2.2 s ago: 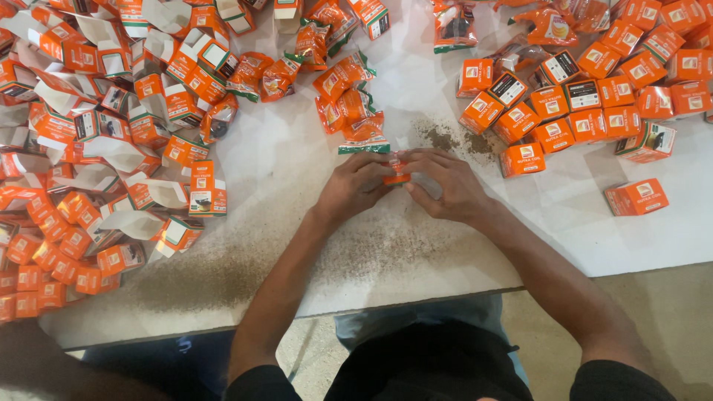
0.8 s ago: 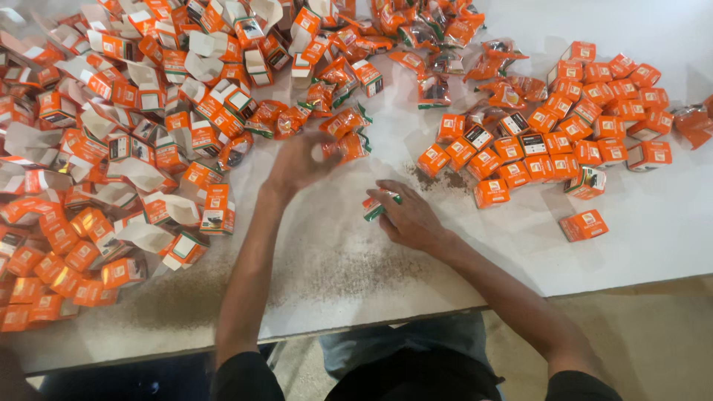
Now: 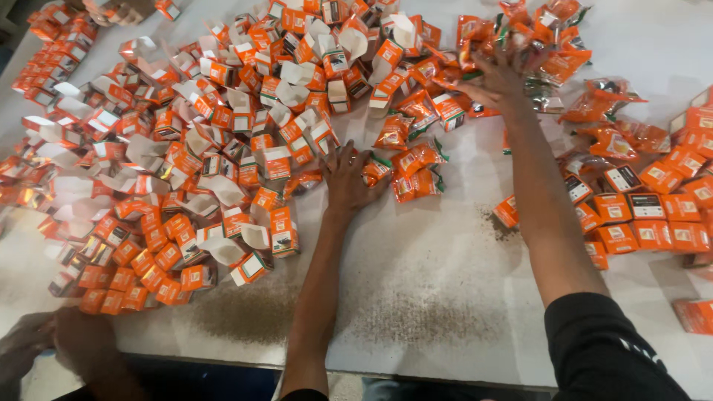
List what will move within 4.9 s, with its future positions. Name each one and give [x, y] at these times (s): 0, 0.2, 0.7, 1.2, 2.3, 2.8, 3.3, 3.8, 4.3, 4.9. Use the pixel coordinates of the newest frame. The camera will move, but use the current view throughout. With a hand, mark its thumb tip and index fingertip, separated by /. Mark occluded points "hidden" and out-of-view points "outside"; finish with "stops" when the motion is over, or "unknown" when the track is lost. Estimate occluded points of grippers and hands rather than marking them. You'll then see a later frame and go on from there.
small orange carton: hidden hidden [313, 140] [313, 135] [480, 283] [483, 288] [491, 294] [485, 284] [484, 286] [481, 279]
small orange carton: [448, 110] [437, 124] [406, 186] [407, 221] [425, 226] stops
bunch of orange plastic packets: [501, 61] [466, 93] [410, 152] [405, 173] [412, 175] stops
orange plastic packet: hidden hidden hidden [439, 210] [514, 288] [498, 294] [493, 295] [484, 287] [480, 286] [478, 281]
left hand: [395, 174]/[370, 148] [402, 181]/[375, 139] [401, 222]/[349, 168] [341, 150]/[308, 121] [475, 311]/[472, 266] [477, 309]/[480, 271] [480, 311]/[482, 267] [477, 309]/[479, 267] [476, 308]/[471, 259] [474, 298]/[467, 260]
right hand: [437, 84]/[462, 39] [424, 108]/[443, 69] [400, 167]/[407, 137] [431, 219]/[434, 190] [501, 309]/[512, 288] [486, 310]/[498, 284] [494, 329]/[495, 287] [486, 300]/[488, 278] [469, 314]/[486, 279] [477, 305]/[497, 272]

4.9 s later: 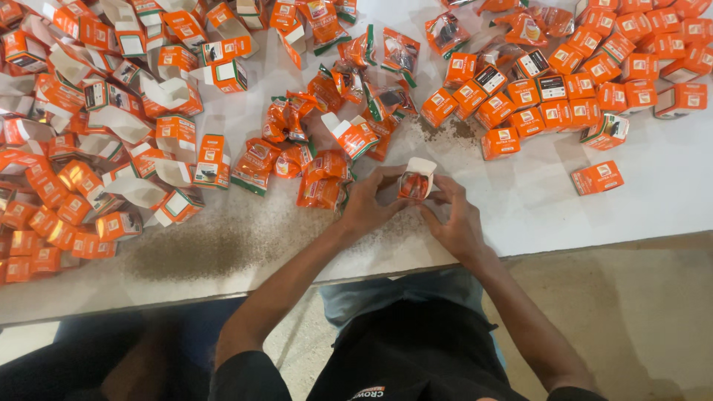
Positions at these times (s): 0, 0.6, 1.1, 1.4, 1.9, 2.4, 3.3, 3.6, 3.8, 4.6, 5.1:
small orange carton: [414, 184] [413, 194] [411, 198] [413, 200] [503, 144] stops
small orange carton: [355, 136] [355, 136] [355, 136] [355, 136] [365, 146] [365, 168] [410, 184] [415, 189] stops
orange plastic packet: [380, 138] [380, 138] [380, 138] [380, 138] [380, 138] [385, 149] [412, 185] [408, 197] [401, 185] stops
left hand: [412, 204]/[402, 170] [411, 213]/[404, 198] [410, 217]/[413, 200] [406, 225]/[408, 214] [382, 161]/[344, 127] [386, 195]/[353, 144] [416, 210]/[407, 160] [420, 214]/[413, 169] [421, 215]/[412, 170] [415, 218]/[404, 176] [415, 216]/[401, 174]
right hand: [413, 209]/[429, 176] [418, 212]/[423, 202] [420, 210]/[420, 199] [420, 222]/[420, 208] [403, 176]/[398, 143] [388, 193]/[382, 152] [426, 191]/[434, 175] [424, 196]/[429, 189] [422, 191]/[431, 181] [421, 204]/[422, 186] [406, 231]/[415, 189]

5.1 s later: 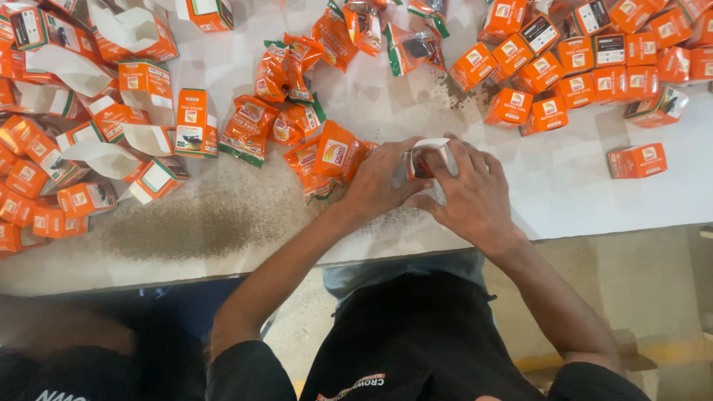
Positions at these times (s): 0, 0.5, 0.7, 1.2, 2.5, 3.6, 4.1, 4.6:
small orange carton: [426, 162] [427, 156] [425, 158] [419, 166] [436, 146] [478, 99] stops
small orange carton: hidden hidden hidden hidden hidden [400, 156] [396, 167] [391, 173]
orange plastic packet: hidden hidden hidden hidden hidden [440, 187] [427, 205] [445, 195]
left hand: [426, 187]/[415, 138] [420, 181]/[423, 151] [420, 181]/[424, 158] [412, 186]/[417, 170] [399, 172]/[412, 155] [400, 192]/[408, 140] [394, 185]/[399, 179] [403, 196]/[401, 172]
right hand: [415, 203]/[429, 157] [428, 187]/[425, 159] [430, 182]/[426, 162] [433, 188]/[434, 174] [442, 161]/[442, 144] [454, 179]/[453, 155] [436, 199]/[427, 182] [457, 188]/[454, 165]

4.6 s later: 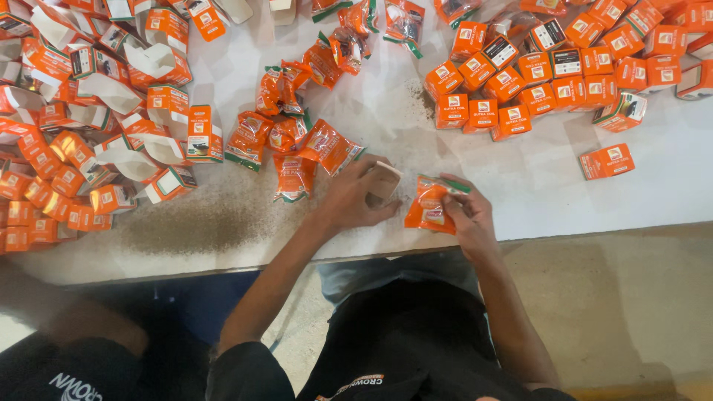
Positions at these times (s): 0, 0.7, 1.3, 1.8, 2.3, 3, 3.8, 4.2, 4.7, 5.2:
small orange carton: [382, 183] [394, 177] [401, 197] [402, 191] [401, 193] [399, 201] [399, 196] [404, 195] [487, 139] [487, 139]
orange plastic packet: [435, 204] [398, 192] [403, 204] [406, 197] [406, 195] hidden hidden hidden hidden hidden
orange plastic packet: [330, 147] [330, 147] [330, 147] [330, 147] [330, 147] [330, 147] [330, 147] [330, 147] [387, 198] [335, 238]
left hand: [394, 204]/[391, 181] [403, 209]/[398, 152] [409, 219]/[415, 170] [410, 219]/[413, 166] [405, 213]/[395, 183] [396, 218]/[394, 210] [394, 221]/[396, 210] [382, 210]/[388, 195] [385, 198]/[377, 182] [230, 128]/[205, 116]
right hand: [445, 197]/[442, 176] [404, 227]/[406, 188] [415, 210]/[411, 191] [406, 224]/[405, 191] [407, 217]/[415, 184] [414, 214]/[423, 216] [411, 217]/[406, 208] [416, 214]/[411, 200] [396, 212]/[393, 179] [350, 238]/[337, 219]

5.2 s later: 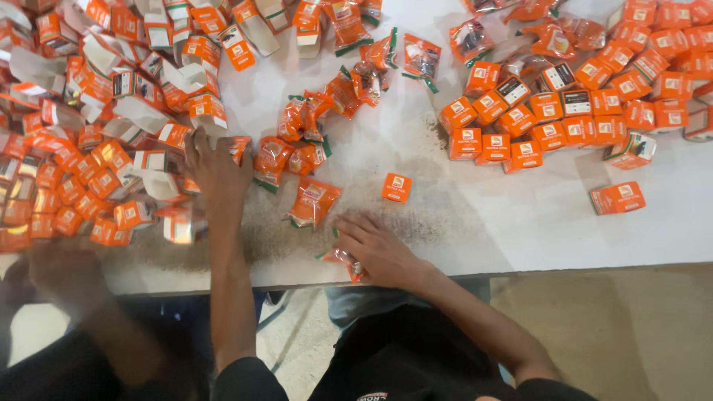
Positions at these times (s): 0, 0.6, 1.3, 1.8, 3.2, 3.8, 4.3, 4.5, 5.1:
small orange carton: [234, 149] [319, 144] [420, 221] [418, 219] [424, 224] [413, 224] [415, 230] stops
orange plastic packet: [348, 262] [477, 206] [431, 227] [426, 230] [419, 227] hidden hidden hidden hidden
left hand: [250, 150]/[227, 138] [334, 162]/[302, 128] [424, 243]/[417, 206] [419, 237]/[415, 201] [416, 246]/[412, 205] [406, 243]/[412, 218] [402, 242]/[404, 231] [403, 248]/[409, 234] [406, 250]/[406, 242]
right hand: [360, 262]/[349, 243] [460, 200]/[470, 187] [424, 230]/[428, 209] [437, 233]/[431, 210] [416, 247]/[419, 217] [420, 246]/[418, 223] [423, 242]/[432, 242] [424, 245]/[421, 226] [419, 244]/[417, 234]

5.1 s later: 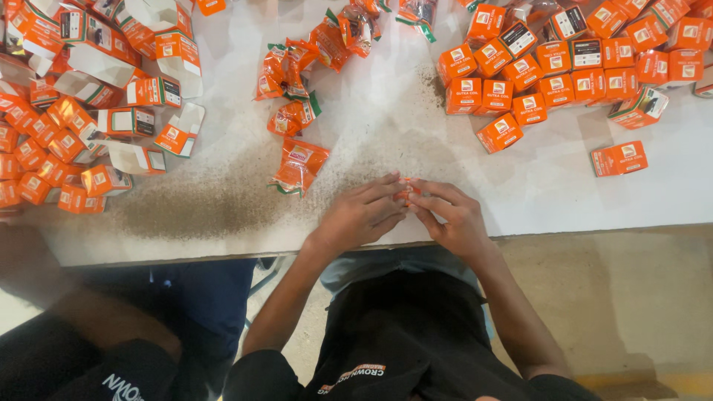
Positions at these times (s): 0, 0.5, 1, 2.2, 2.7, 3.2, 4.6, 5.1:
small orange carton: [408, 193] [422, 174] [439, 143] stops
small orange carton: hidden hidden hidden hidden [381, 210] [388, 199] [403, 200] [405, 197]
orange plastic packet: [300, 165] [300, 165] [398, 177] [422, 192] [422, 199] [406, 197] [393, 208] [393, 200]
left hand: [399, 214]/[399, 206] [358, 193]/[345, 161] [374, 206]/[377, 183] [380, 193]/[390, 169] [401, 212]/[390, 167] [406, 223]/[385, 173] [408, 222]/[396, 182] [409, 221]/[390, 177]
right hand: [412, 208]/[410, 197] [431, 191]/[429, 178] [400, 197]/[392, 175] [415, 211]/[434, 170] [416, 216]/[430, 179] [414, 203]/[413, 184] [404, 210]/[402, 197] [401, 221]/[402, 190]

